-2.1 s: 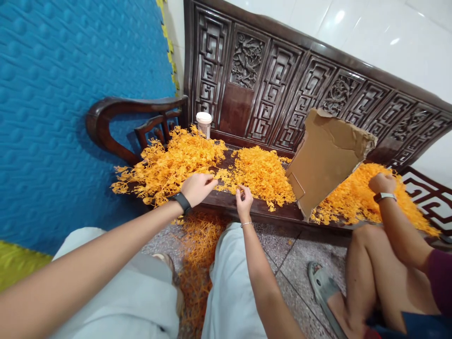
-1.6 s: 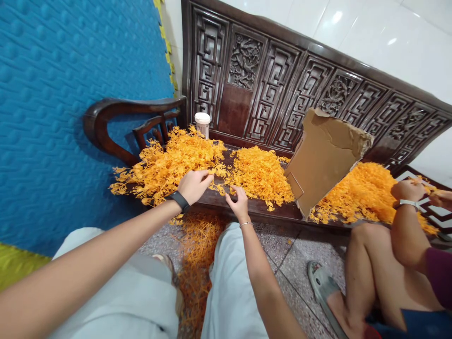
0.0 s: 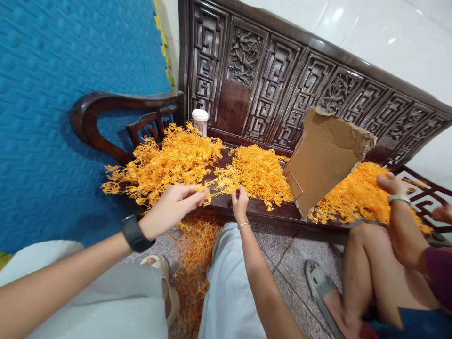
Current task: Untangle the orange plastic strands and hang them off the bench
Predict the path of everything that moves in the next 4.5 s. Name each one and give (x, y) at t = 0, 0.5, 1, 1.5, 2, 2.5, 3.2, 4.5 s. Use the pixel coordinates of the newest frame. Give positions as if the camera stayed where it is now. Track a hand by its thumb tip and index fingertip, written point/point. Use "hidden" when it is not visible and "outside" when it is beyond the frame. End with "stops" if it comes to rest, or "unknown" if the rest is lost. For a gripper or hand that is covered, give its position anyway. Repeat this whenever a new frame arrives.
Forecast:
orange plastic branching sprig: (213, 189) (215, 197) (216, 204) (217, 210) (216, 195) (218, 195) (217, 195) (213, 194)
right hand: (235, 191)/(234, 193) (240, 188)/(238, 190) (240, 188)/(238, 187) (241, 188)/(239, 190) (242, 189)/(241, 187) (241, 191)/(247, 183) (234, 193)/(232, 187) (233, 192)/(237, 181)

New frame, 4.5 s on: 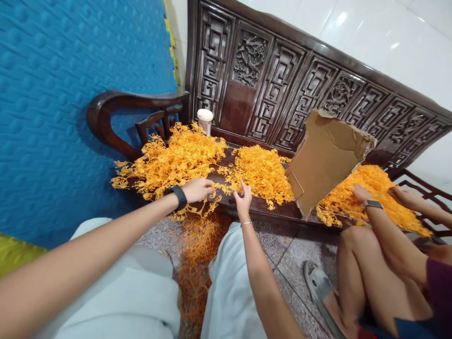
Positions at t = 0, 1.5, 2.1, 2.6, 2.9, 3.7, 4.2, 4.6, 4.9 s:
orange plastic branching sprig: (218, 191) (225, 204) (223, 217) (211, 196) (214, 187) (222, 190) (223, 189) (226, 190) (222, 199)
left hand: (218, 188)/(212, 195) (222, 201)/(220, 205) (219, 214)/(216, 220) (208, 193)/(205, 198) (210, 182)/(208, 187) (220, 186)/(217, 189) (223, 183)/(220, 186) (226, 185)/(224, 189) (222, 196)/(220, 199)
right hand: (236, 189)/(241, 179) (236, 188)/(233, 183) (237, 187)/(236, 181) (241, 187)/(249, 178) (236, 189)/(241, 179) (234, 191)/(235, 182) (232, 190)/(233, 185) (238, 189)/(236, 190) (238, 189)/(237, 189)

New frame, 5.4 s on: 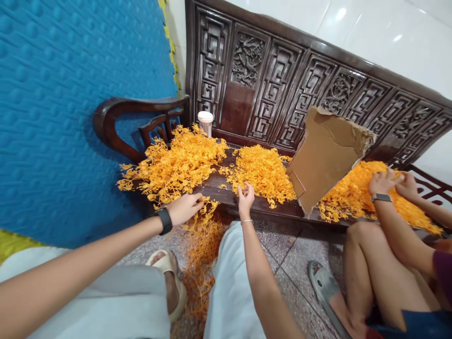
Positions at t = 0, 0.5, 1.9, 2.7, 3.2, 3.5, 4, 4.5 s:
orange plastic branching sprig: (206, 206) (223, 193) (232, 195) (208, 197) (221, 199) (224, 200) (223, 202) (228, 201)
left hand: (204, 202)/(202, 208) (221, 184)/(220, 186) (229, 191)/(228, 194) (206, 187)/(204, 191) (221, 191)/(218, 198) (223, 193)/(221, 197) (224, 196)/(220, 202) (229, 194)/(224, 200)
right hand: (241, 187)/(244, 183) (241, 188)/(241, 188) (243, 187)/(240, 187) (244, 188)/(242, 190) (243, 188)/(237, 195) (240, 188)/(236, 185) (241, 188)/(237, 188) (234, 191)/(231, 188)

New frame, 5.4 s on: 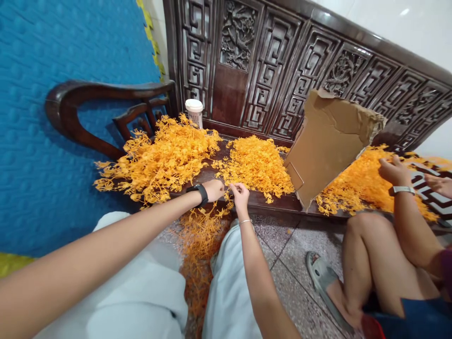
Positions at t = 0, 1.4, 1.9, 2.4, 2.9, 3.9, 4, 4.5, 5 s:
orange plastic branching sprig: (225, 201) (228, 202) (226, 211) (207, 202) (207, 201) (228, 201) (231, 202) (223, 203) (219, 198)
left hand: (224, 192)/(222, 198) (227, 192)/(229, 199) (226, 203)/(226, 211) (203, 195)/(201, 199) (204, 194)/(201, 201) (222, 199)/(223, 206) (227, 200)/(229, 207) (220, 185)/(223, 191) (218, 178)/(221, 180)
right hand: (232, 184)/(233, 189) (238, 182)/(236, 180) (247, 178)/(242, 179) (241, 179)/(245, 173) (229, 185)/(226, 188) (240, 194)/(239, 195) (241, 191)/(241, 192) (231, 171)/(230, 172) (230, 160)/(230, 164)

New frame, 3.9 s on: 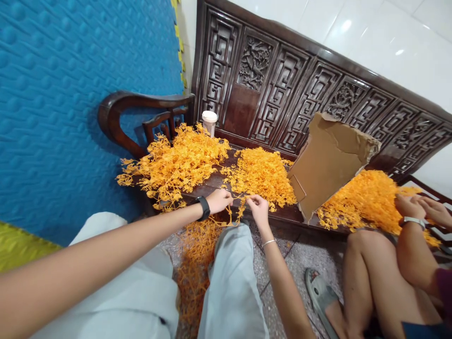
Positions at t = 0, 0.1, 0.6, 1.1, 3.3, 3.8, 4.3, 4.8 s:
orange plastic branching sprig: (237, 204) (240, 205) (234, 204) (232, 200) (153, 226) (199, 241) (214, 222) (241, 210)
left hand: (233, 202)/(234, 208) (237, 203)/(238, 209) (233, 189)/(235, 193) (232, 182)/(235, 184) (156, 201)/(150, 219) (206, 236)/(195, 242) (220, 213)/(213, 218) (244, 203)/(239, 206)
right hand: (248, 200)/(246, 200) (249, 196)/(248, 198) (242, 177)/(241, 179) (241, 168)/(241, 171) (220, 227)/(215, 222) (211, 187)/(207, 182) (235, 188)/(231, 188) (266, 229)/(258, 218)

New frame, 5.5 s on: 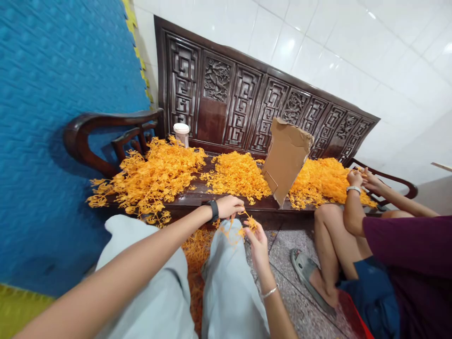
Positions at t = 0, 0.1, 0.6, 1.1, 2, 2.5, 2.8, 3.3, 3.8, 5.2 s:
orange plastic branching sprig: (241, 223) (241, 222) (250, 218) (243, 225) (226, 214) (210, 186) (214, 176) (209, 192) (225, 185) (218, 179)
left hand: (244, 211)/(238, 217) (245, 210)/(241, 216) (251, 205)/(244, 210) (248, 212)/(242, 216) (225, 184)/(221, 189) (206, 167)/(196, 187) (204, 167)/(199, 181) (208, 179)/(196, 192) (222, 168)/(212, 177) (216, 168)/(205, 180)
right hand: (247, 229)/(248, 220) (250, 229)/(252, 221) (268, 220)/(260, 219) (249, 228)/(249, 222) (262, 235)/(265, 232) (268, 181)/(271, 178) (253, 157)/(256, 154) (258, 142)/(259, 142) (256, 160)/(252, 160) (247, 162)/(249, 164)

